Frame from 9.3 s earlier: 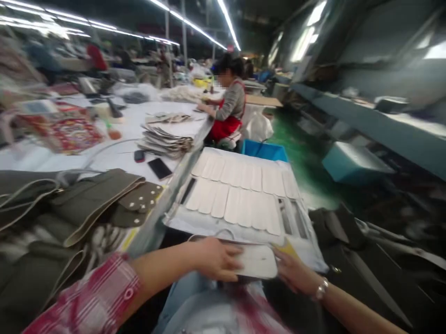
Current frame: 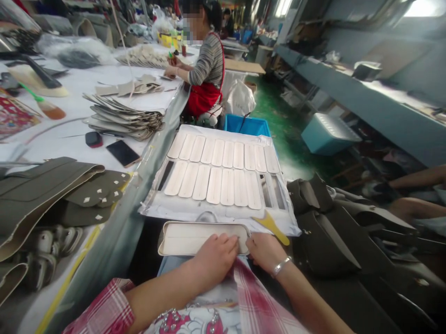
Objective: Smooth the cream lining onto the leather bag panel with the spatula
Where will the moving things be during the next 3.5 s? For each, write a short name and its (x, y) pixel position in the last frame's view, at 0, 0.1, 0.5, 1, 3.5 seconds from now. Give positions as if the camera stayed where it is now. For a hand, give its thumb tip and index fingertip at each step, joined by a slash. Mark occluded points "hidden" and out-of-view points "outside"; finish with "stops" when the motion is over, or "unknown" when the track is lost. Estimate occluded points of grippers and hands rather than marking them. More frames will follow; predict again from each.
left hand: (233, 257)/(239, 246) (233, 258)/(238, 247) (235, 260)/(237, 250) (234, 259)/(237, 249) (163, 239)/(171, 222)

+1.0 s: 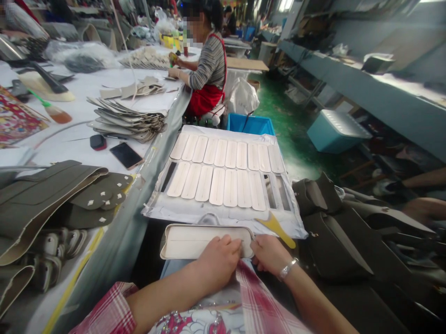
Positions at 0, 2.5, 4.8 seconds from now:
olive leather bag with cream lining: (208, 243) (206, 241) (210, 253)
left hand: (237, 264)/(240, 253) (164, 243)/(173, 225) (189, 233)/(205, 231)
right hand: (252, 244)/(255, 256) (240, 236)/(251, 244) (228, 232)/(223, 233)

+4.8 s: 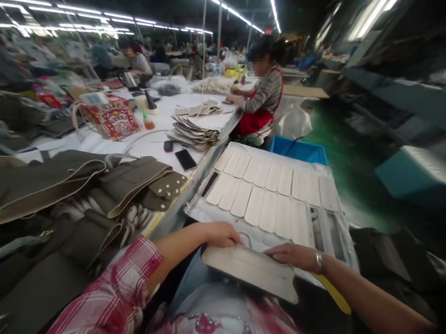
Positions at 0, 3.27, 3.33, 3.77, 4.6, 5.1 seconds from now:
olive leather bag with cream lining: (249, 271) hidden (253, 263) stops
left hand: (232, 243)/(247, 246) (235, 271)/(223, 262) (236, 269)/(228, 247) (265, 291)/(269, 279) (267, 287)/(268, 282) (266, 281)/(264, 282)

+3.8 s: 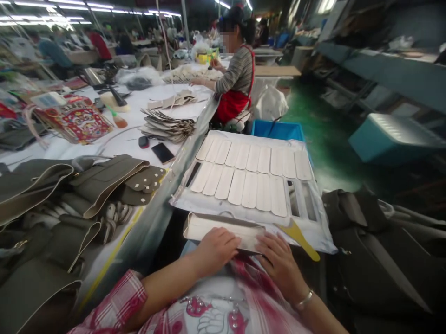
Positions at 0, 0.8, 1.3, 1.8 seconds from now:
left hand: (237, 253)/(241, 242) (239, 249)/(240, 245) (239, 244)/(237, 246) (236, 240)/(236, 240)
right hand: (260, 256)/(256, 249) (263, 254)/(259, 255) (260, 247)/(266, 248) (244, 242)/(239, 261)

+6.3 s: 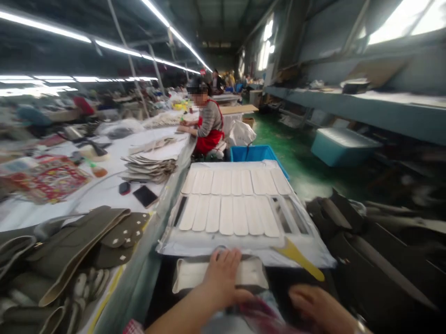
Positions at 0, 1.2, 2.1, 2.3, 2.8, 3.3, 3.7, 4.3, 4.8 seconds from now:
olive leather bag with cream lining: (220, 276) (218, 275) (219, 275) (222, 272) (223, 276) (221, 285) (221, 285) (223, 286) (219, 276)
yellow plastic spatula: (298, 257) (306, 252) (265, 263) (265, 263) (267, 267) (268, 271) (270, 278) (282, 290) (307, 320)
left hand: (254, 299)/(239, 254) (248, 299)/(241, 254) (248, 258)/(258, 258) (246, 258)/(259, 247) (250, 259)/(256, 264) (254, 252)/(251, 269) (256, 259)/(259, 270) (261, 270)/(261, 266) (261, 309)/(255, 255)
right hand: (277, 278)/(276, 280) (312, 261)/(307, 260) (256, 243)/(264, 254) (255, 242)/(263, 252) (253, 247)/(260, 255) (253, 250)/(261, 259) (255, 256)/(263, 265) (270, 262)/(281, 280) (294, 298)/(295, 307)

